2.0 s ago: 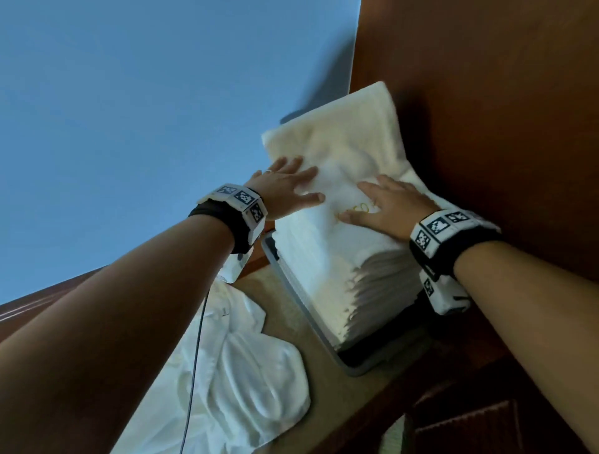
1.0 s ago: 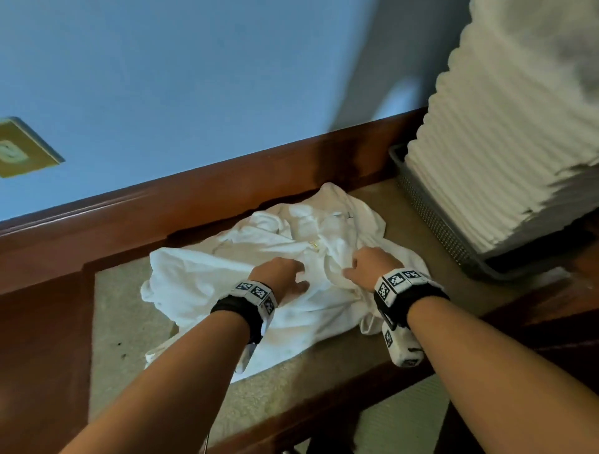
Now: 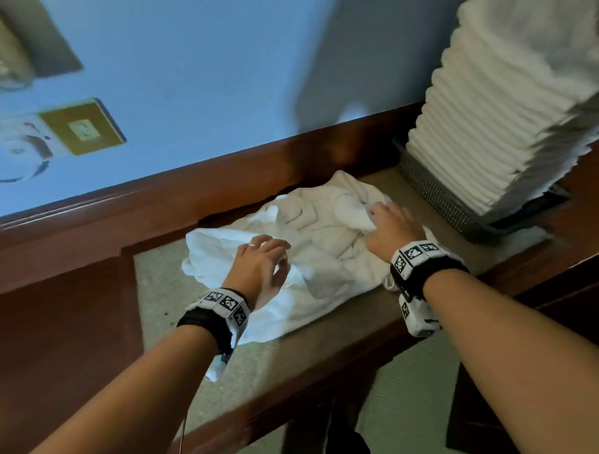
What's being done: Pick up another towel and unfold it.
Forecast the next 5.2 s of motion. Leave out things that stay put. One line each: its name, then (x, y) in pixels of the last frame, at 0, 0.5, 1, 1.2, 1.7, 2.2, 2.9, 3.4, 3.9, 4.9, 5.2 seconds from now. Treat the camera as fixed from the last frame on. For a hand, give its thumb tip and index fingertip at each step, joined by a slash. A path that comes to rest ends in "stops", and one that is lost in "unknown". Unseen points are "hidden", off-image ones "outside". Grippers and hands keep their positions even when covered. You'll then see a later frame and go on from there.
white towel with gold lettering: (295, 267) (144, 365) outside outside outside outside outside outside outside (23, 366) outside
left hand: (287, 267)/(284, 270) (80, 212)/(73, 219) unknown
right hand: (371, 235)/(371, 218) (173, 254)/(175, 258) outside outside (6, 40)/outside outside outside unknown

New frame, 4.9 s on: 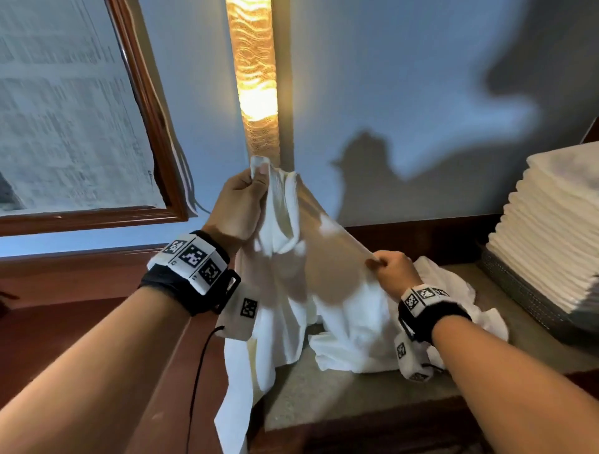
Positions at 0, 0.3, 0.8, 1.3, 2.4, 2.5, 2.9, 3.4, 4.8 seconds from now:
white towel with gold lettering: (304, 286) (289, 299) (178, 361) outside outside outside outside hidden outside
left hand: (265, 167)/(279, 195) (277, 176)/(282, 216) (124, 180)/(143, 231) outside unknown
right hand: (366, 259)/(370, 272) (319, 200)/(306, 203) (238, 281)/(246, 297) (14, 355)/outside outside (94, 426)/outside outside unknown

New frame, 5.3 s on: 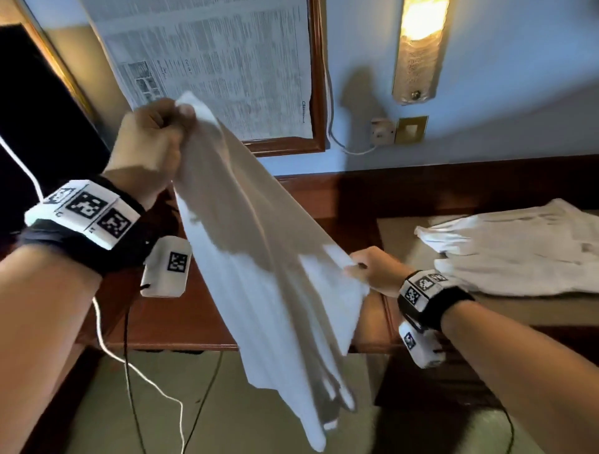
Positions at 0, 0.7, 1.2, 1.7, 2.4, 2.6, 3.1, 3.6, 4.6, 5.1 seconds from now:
white towel with gold lettering: (271, 267) (262, 273) (211, 277) (231, 287) (255, 272) (282, 266) (366, 259) (323, 310) (230, 340) (215, 388)
left hand: (192, 108)/(203, 128) (244, 146)/(241, 168) (199, 153)/(181, 176) (167, 152)/(166, 168) (268, 144)/(272, 167) (266, 131)/(268, 157) (326, 236)/(329, 248) (323, 187)/(319, 191) (118, 256)/(121, 257) (93, 309)/(99, 303)
right hand: (338, 270)/(359, 279) (275, 207)/(274, 208) (244, 251)/(247, 262) (380, 384)/(376, 391) (265, 166)/(281, 169) (264, 132)/(292, 132) (389, 57)/(400, 65) (320, 211)/(328, 213) (334, 249)/(339, 258) (405, 333)/(404, 341)

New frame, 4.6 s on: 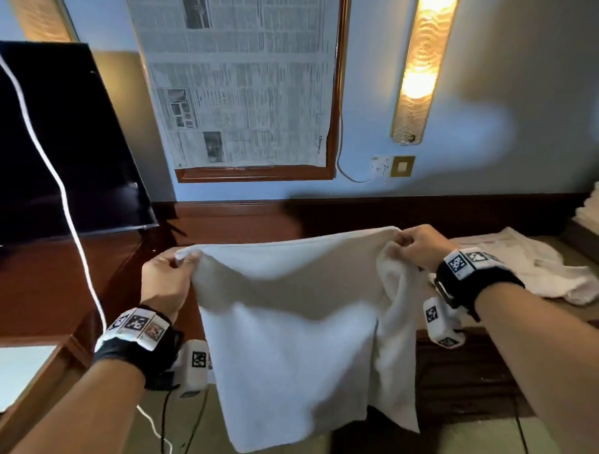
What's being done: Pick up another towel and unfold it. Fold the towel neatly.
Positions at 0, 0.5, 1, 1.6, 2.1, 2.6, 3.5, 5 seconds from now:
white towel with gold lettering: (304, 328) (277, 383) (270, 336) (275, 284) (283, 296) (280, 288) (277, 289) (268, 285)
left hand: (195, 252)/(199, 252) (137, 314)/(139, 309) (113, 282)/(124, 278) (162, 235)/(163, 231) (249, 298)/(237, 287) (249, 287)/(239, 275) (244, 306)/(233, 296) (250, 341)/(243, 330)
right hand: (387, 247)/(392, 254) (439, 320)/(441, 325) (427, 276)/(437, 268) (372, 221)/(376, 217) (329, 295)/(336, 284) (325, 282)/(332, 270) (322, 305)/(328, 292) (334, 291)/(339, 292)

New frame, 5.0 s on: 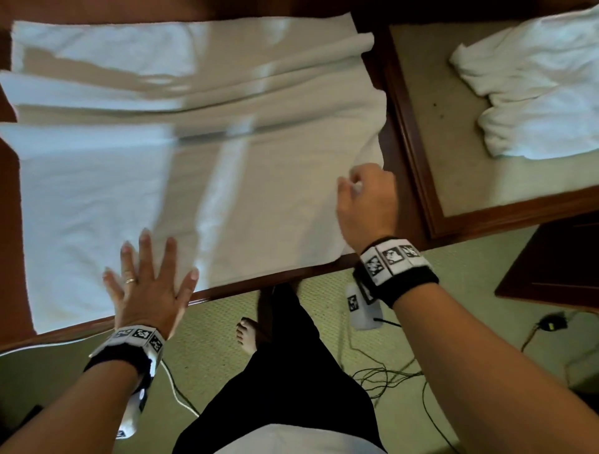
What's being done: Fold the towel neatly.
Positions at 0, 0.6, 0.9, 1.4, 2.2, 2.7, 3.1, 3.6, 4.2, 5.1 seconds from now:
white towel with gold lettering: (197, 168) (195, 170) (201, 174) (199, 167) (200, 171) (216, 178) (218, 178) (222, 187) (225, 149) (215, 171)
left hand: (192, 274)/(172, 244) (191, 273)/(171, 242) (182, 285)/(161, 254) (176, 282)/(155, 251) (176, 281)/(154, 248) (155, 340)/(157, 285) (103, 326)/(103, 334) (42, 256)/(43, 275) (63, 167)/(61, 157) (205, 261)/(183, 225)
right hand: (342, 181)/(350, 182) (371, 229)/(376, 234) (399, 243)/(409, 228) (280, 226)/(292, 215) (370, 264)/(386, 236) (367, 282)/(342, 249) (383, 251)/(378, 249) (393, 186)/(381, 187) (356, 122)/(348, 111) (267, 236)/(262, 201)

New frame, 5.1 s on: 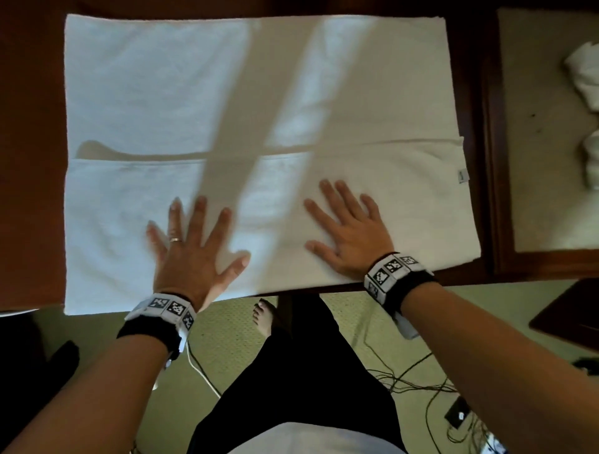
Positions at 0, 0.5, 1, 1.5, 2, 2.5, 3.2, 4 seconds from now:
white towel with gold lettering: (267, 161) (271, 157) (279, 158) (276, 181) (274, 178) (285, 161) (281, 193) (279, 199)
left hand: (244, 257)/(225, 213) (288, 269)/(290, 218) (189, 224)/(165, 184) (185, 193)/(165, 194) (180, 76)/(168, 48) (153, 24)/(152, 21) (149, 221)/(144, 214) (194, 294)/(211, 248)
right hand: (312, 241)/(311, 201) (315, 236)/(320, 196) (316, 226)/(320, 189) (356, 198)/(364, 205) (386, 68)/(378, 46) (408, 23)/(405, 17) (432, 187)/(430, 174) (461, 254)/(433, 212)

